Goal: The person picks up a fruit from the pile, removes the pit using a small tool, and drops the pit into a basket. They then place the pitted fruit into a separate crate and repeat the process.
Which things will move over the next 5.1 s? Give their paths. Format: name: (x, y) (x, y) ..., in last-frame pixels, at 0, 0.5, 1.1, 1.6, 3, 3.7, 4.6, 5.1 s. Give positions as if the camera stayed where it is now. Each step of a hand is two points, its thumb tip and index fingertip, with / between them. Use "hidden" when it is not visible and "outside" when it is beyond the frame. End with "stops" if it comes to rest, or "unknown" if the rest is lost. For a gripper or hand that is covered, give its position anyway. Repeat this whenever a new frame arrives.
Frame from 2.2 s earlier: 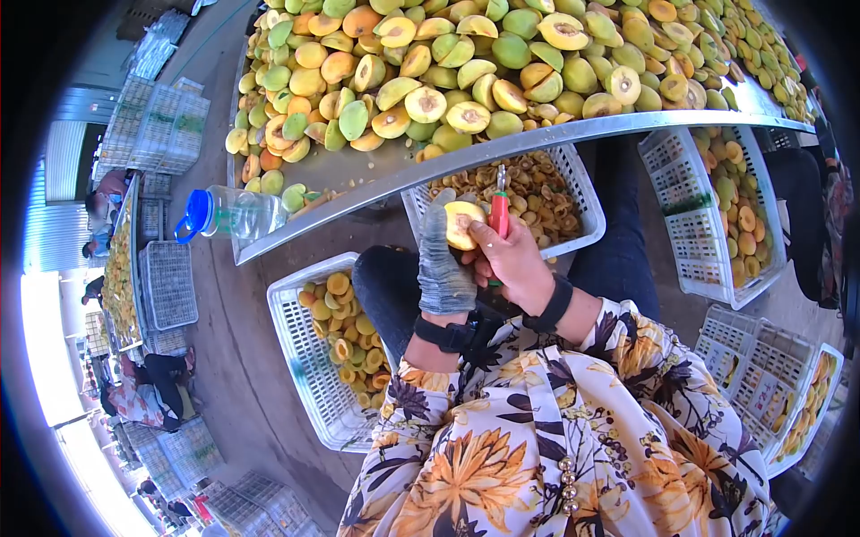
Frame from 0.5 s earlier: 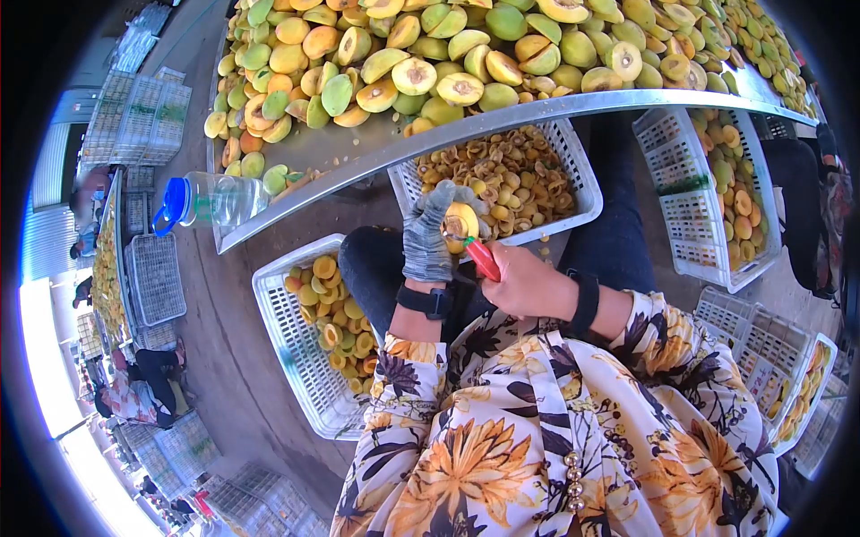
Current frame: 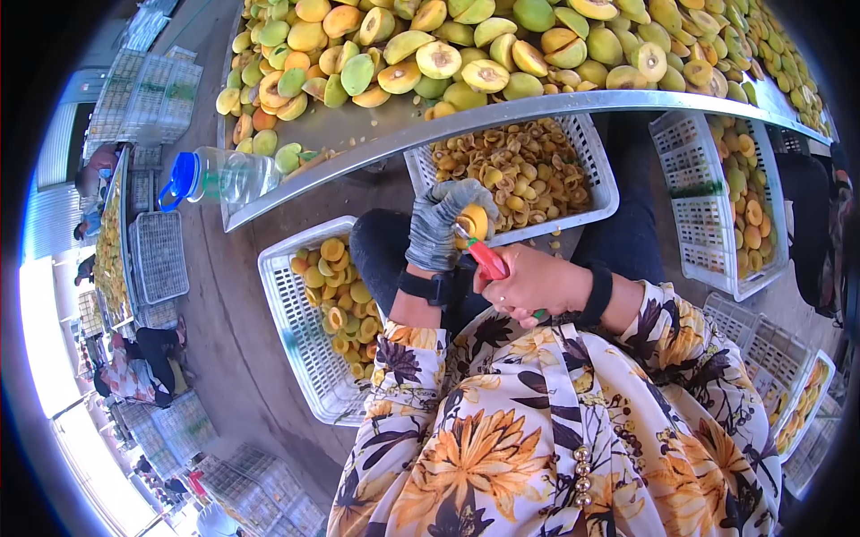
red-handled pitting tool: (485, 258) (512, 214) (506, 220) (481, 188) (496, 244) (483, 247) (470, 255) (467, 230)
yellow peach half: (470, 223) (407, 225) hidden hidden hidden hidden hidden hidden
green-yellow peach half: (289, 157) (289, 157) (306, 150) (325, 144) (474, 206) (458, 210) (456, 215) (437, 187)
left hand: (466, 185)/(481, 196) (367, 195)/(401, 196) (290, 140)/(272, 142) (297, 124)/(309, 121) (462, 163)/(476, 171) (428, 168)/(462, 176) (431, 165)/(463, 197) (381, 149)/(430, 151)
right hand: (487, 295)/(480, 288) (513, 229)/(514, 218) (508, 233)/(516, 225) (479, 210)/(484, 187) (503, 267)/(502, 252) (490, 273)/(484, 260) (472, 305)/(460, 296) (471, 269)/(454, 267)

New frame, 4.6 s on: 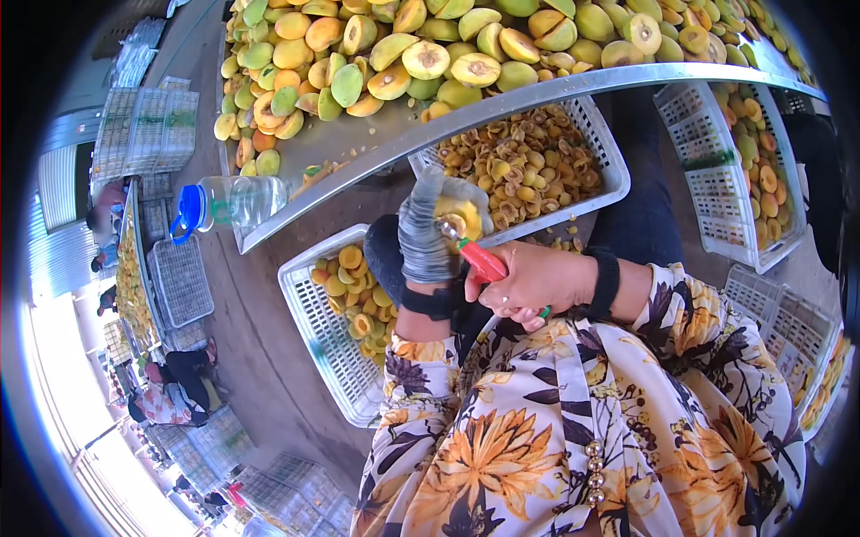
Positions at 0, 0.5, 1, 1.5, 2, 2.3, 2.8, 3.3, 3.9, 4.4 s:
red-handled pitting tool: (478, 258) (472, 234) (521, 201) (530, 223) (491, 131) (515, 149) (499, 206) (516, 224) (516, 222) (526, 209)
green-yellow peach half: (460, 220) (438, 192) (353, 267) hidden hidden hidden hidden hidden hidden hidden
pale green peach half: (347, 85) (347, 85) (347, 85) (349, 78) (421, 149) (466, 164) (441, 182) (484, 193) (488, 190) (467, 210)
left hand: (427, 173)/(465, 201) (376, 161)/(428, 156) (345, 249)/(336, 241) (362, 90)/(342, 67) (375, 144)/(406, 130) (425, 159)/(440, 124) (388, 172)/(432, 158) (436, 157)/(470, 147) (451, 161)/(474, 148) (481, 207)/(482, 179)
right hand: (484, 309)/(473, 300) (480, 273)/(463, 273) (529, 215)/(523, 206) (533, 235)/(534, 217) (468, 163)/(479, 115) (482, 163)/(486, 165) (491, 230)/(496, 203) (520, 244)/(520, 227) (517, 245)/(518, 225) (517, 227)/(519, 195)

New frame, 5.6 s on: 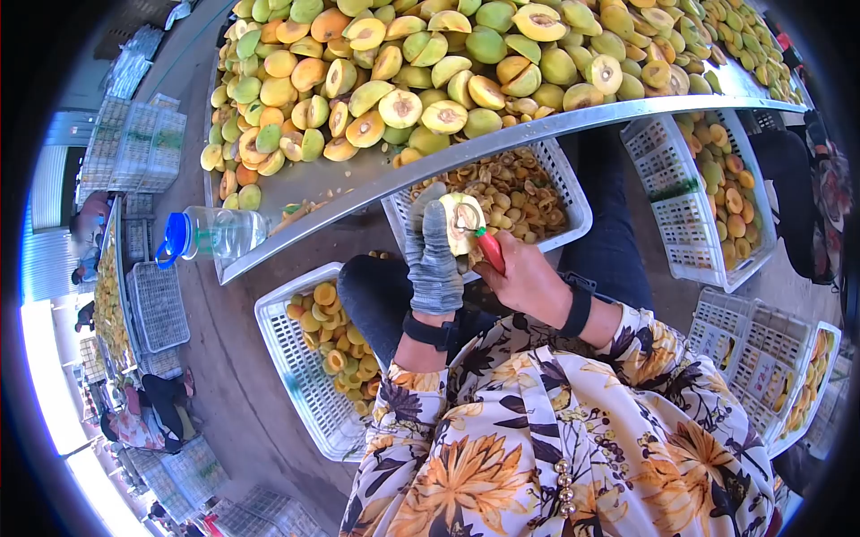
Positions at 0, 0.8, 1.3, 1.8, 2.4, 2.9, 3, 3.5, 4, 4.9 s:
red-handled pitting tool: (489, 248) (488, 251) (483, 264) (476, 276) (460, 263) (460, 279) (458, 285) (458, 282) (460, 275) (449, 290)
pale green peach half: (461, 223) (468, 222) (453, 243) (454, 250) (428, 238) (445, 240) (444, 250) (443, 247) (438, 242) (438, 254)
left hand: (430, 208)/(440, 192) (439, 212)/(435, 187) (427, 210)/(450, 204) (448, 213)/(459, 211) (395, 201)/(427, 193) (430, 211)/(433, 206) (434, 219)/(444, 214) (430, 219)/(440, 214) (410, 209)/(427, 206) (416, 225)/(437, 219)
right hand: (479, 268)/(494, 252) (488, 275)/(489, 255) (483, 287)/(485, 266) (482, 295)/(484, 282) (465, 299)/(463, 295) (458, 320)/(457, 315) (461, 306)/(459, 301) (460, 321)/(457, 313) (459, 302)/(460, 291) (445, 327)/(442, 326)

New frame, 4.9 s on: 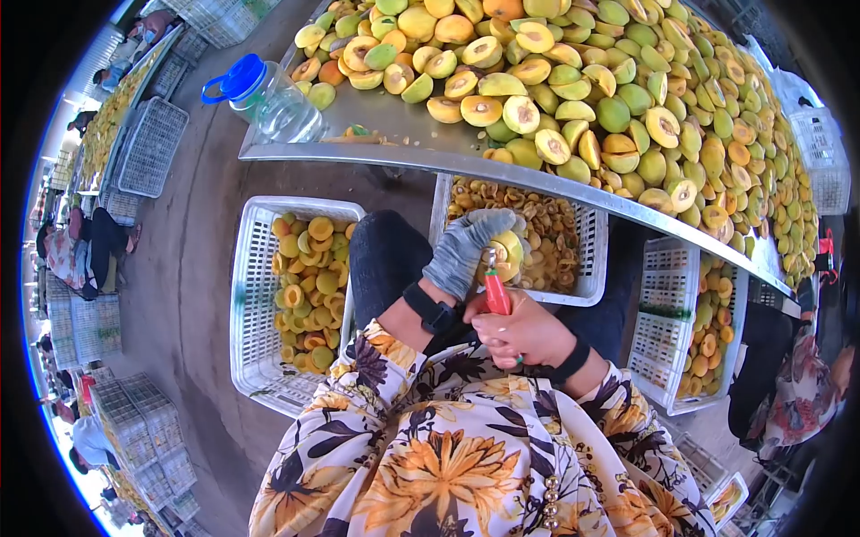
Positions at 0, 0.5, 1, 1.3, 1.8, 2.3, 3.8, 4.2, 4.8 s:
red-handled pitting tool: (496, 291) (522, 276) (544, 289) (565, 278) (585, 226) (512, 276) (548, 275) (543, 266) (530, 262)
pale green peach half: (504, 255) (404, 239) hidden hidden hidden hidden hidden hidden hidden
yellow-orange peach half: (481, 110) (481, 110) (481, 110) (483, 112) (545, 215) (498, 224) (501, 233) (515, 267) (493, 227)
left hand: (505, 219)/(518, 225) (385, 205)/(399, 203) (481, 114)/(448, 90) (491, 114)/(464, 99) (535, 219)/(522, 174) (473, 184)/(503, 194) (488, 183)/(514, 200) (523, 187)/(541, 209) (470, 185)/(495, 191)
right hand: (475, 322)/(470, 320) (523, 287)/(525, 269) (523, 309)/(542, 278) (543, 288)/(559, 266) (562, 222)/(553, 220) (501, 293)/(516, 268) (527, 284)/(556, 259) (520, 279)/(545, 252) (510, 275)/(529, 265)

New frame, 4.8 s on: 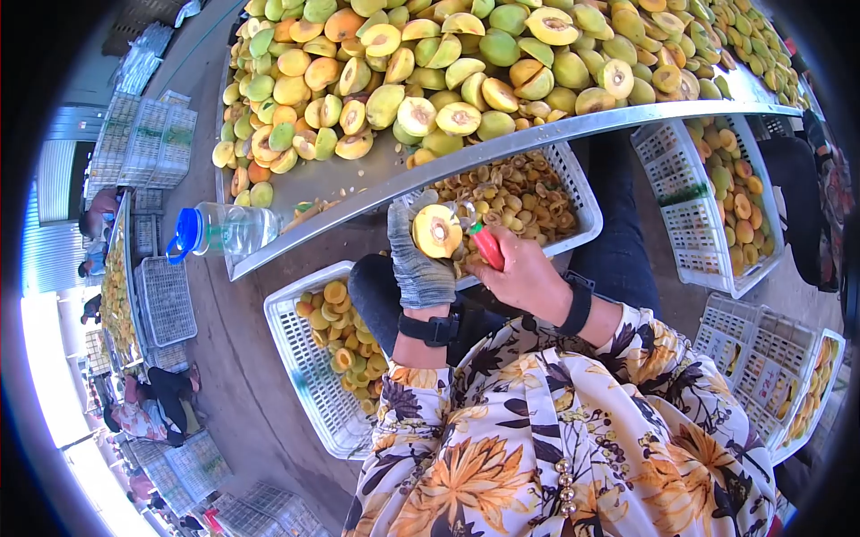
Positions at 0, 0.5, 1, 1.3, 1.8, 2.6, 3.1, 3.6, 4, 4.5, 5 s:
red-handled pitting tool: (485, 243) (490, 265) (485, 269) (485, 273) (473, 283) (492, 259) (514, 230) (497, 214) (492, 243) (490, 267) (490, 276)
yellow-orange peach half: (437, 231) (468, 237) (464, 241) (471, 237) (461, 248) hidden hidden hidden hidden hidden hidden
yellow-orange peach half: (353, 144) (353, 144) (353, 144) (353, 144) (353, 144) (353, 144) (362, 159) (458, 213) (469, 211) (470, 238) (473, 243)
left hand: (392, 210)/(422, 197) (437, 207)/(455, 201) (435, 208)/(459, 204) (453, 205)/(465, 207) (446, 215)/(468, 221) (316, 202)/(299, 199) (369, 162)/(329, 143) (418, 198)/(439, 179) (430, 206)/(444, 183) (454, 198)/(470, 202) (462, 213)/(470, 209)
right hand: (472, 267)/(488, 246) (491, 283)/(495, 268) (486, 298)/(486, 288) (483, 291)/(484, 283) (473, 325)/(466, 319) (491, 282)/(498, 255) (498, 255)/(508, 220) (470, 229)/(477, 222) (483, 266)/(493, 239) (494, 288)/(495, 270) (493, 306)/(494, 298)

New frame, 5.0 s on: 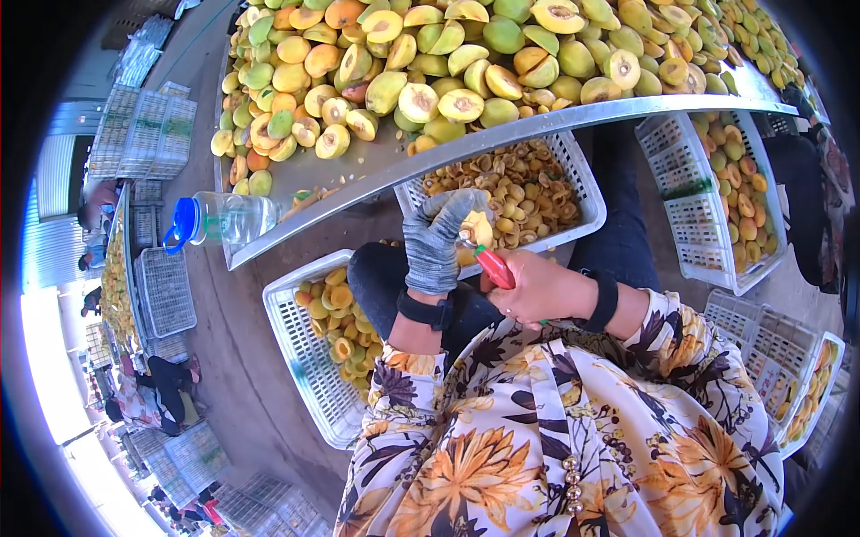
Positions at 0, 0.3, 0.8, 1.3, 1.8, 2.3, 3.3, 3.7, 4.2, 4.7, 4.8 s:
red-handled pitting tool: (492, 266) (485, 271) (476, 272) (474, 249) (470, 243) (509, 229) (477, 237) (501, 243) (481, 261) (502, 244) (503, 247)
yellow-orange peach half: (474, 231) (467, 238) (463, 233) (460, 206) (436, 207) hidden hidden hidden hidden hidden hidden
green-yellow peach half: (332, 141) (332, 141) (332, 141) (332, 141) (332, 141) (332, 141) (444, 211) (479, 210) (458, 228) (480, 209) (487, 209)
left hand: (464, 200)/(472, 196) (460, 203)/(476, 205) (446, 192)/(470, 202) (409, 175)/(437, 170) (397, 178)/(409, 182) (301, 251)/(287, 251) (403, 189)/(422, 176) (451, 193)/(454, 174) (432, 179)/(454, 183) (446, 193)/(457, 174) (458, 194)/(463, 174)
right hand: (494, 297)/(496, 289) (487, 307)/(484, 298) (475, 307)/(467, 299) (469, 287)/(460, 283) (470, 280)/(457, 274) (520, 241)/(520, 232) (474, 258)/(480, 236) (496, 261)/(505, 245) (487, 278)/(485, 260) (497, 265)/(504, 249) (498, 269)/(503, 253)

